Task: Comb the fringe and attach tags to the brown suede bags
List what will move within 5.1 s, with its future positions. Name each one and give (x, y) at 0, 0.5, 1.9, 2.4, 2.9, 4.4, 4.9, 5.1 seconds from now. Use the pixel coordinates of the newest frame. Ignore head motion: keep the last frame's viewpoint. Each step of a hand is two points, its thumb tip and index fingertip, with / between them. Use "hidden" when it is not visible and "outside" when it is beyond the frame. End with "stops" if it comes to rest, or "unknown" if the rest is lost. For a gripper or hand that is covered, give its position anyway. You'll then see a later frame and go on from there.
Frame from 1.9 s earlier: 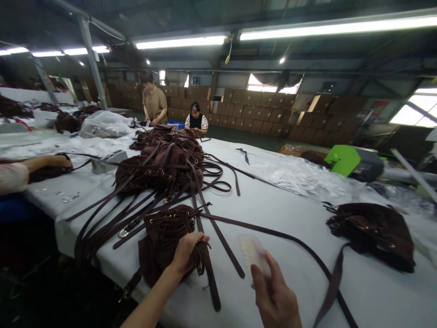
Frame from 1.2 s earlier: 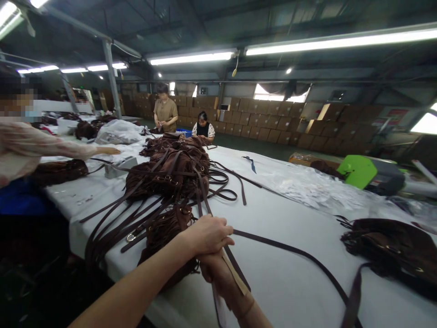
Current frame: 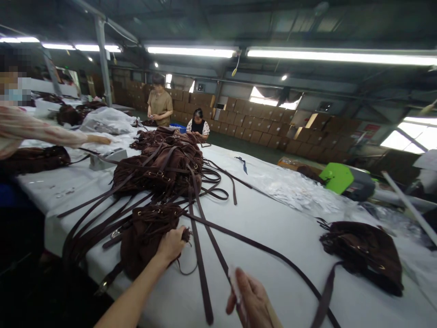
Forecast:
brown suede fringe bag: (149, 237) (152, 242) (192, 249) (170, 260) (168, 255) (151, 291) (163, 285) (163, 285)
pale pink plastic comb: (236, 290) hidden (209, 269) (218, 289) hidden (195, 276) (196, 267) (196, 264)
left hand: (182, 239)/(188, 233) (183, 241)/(188, 242) (204, 256)/(203, 208) (208, 269)/(208, 274) (207, 246)/(202, 266) unknown

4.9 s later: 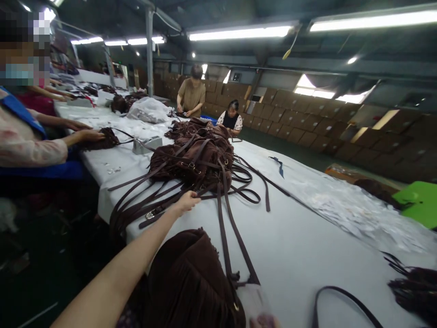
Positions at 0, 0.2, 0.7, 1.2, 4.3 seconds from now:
brown suede fringe bag: (191, 284) (191, 284) (200, 275) (209, 274) (205, 270)
pale pink plastic comb: (224, 276) (225, 272) (226, 263) (233, 250) (255, 276)
left hand: (203, 196)/(200, 198) (162, 221)/(157, 239) (175, 243)/(185, 268) (209, 251)/(198, 265) (166, 193)/(164, 202)

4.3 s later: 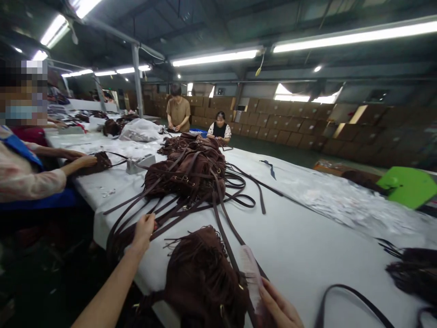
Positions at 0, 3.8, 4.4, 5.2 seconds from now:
brown suede fringe bag: (203, 281) (197, 267) (193, 262) (203, 279)
pale pink plastic comb: (251, 278) hidden (240, 283) (233, 317)
left hand: (161, 208)/(159, 218) (189, 255)/(191, 254) (194, 277)/(189, 267) (211, 233)/(210, 232)

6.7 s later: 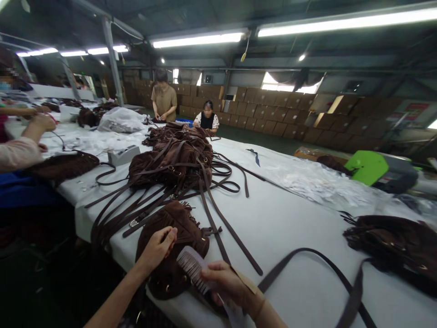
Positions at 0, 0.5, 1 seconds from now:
pale pink plastic comb: (200, 275) (224, 251) (221, 263)
left hand: (179, 227)/(175, 241) (193, 234)/(196, 248) (209, 245)/(207, 262)
right hand: (203, 266)/(202, 276) (224, 242)/(222, 252) (225, 266)/(224, 277)

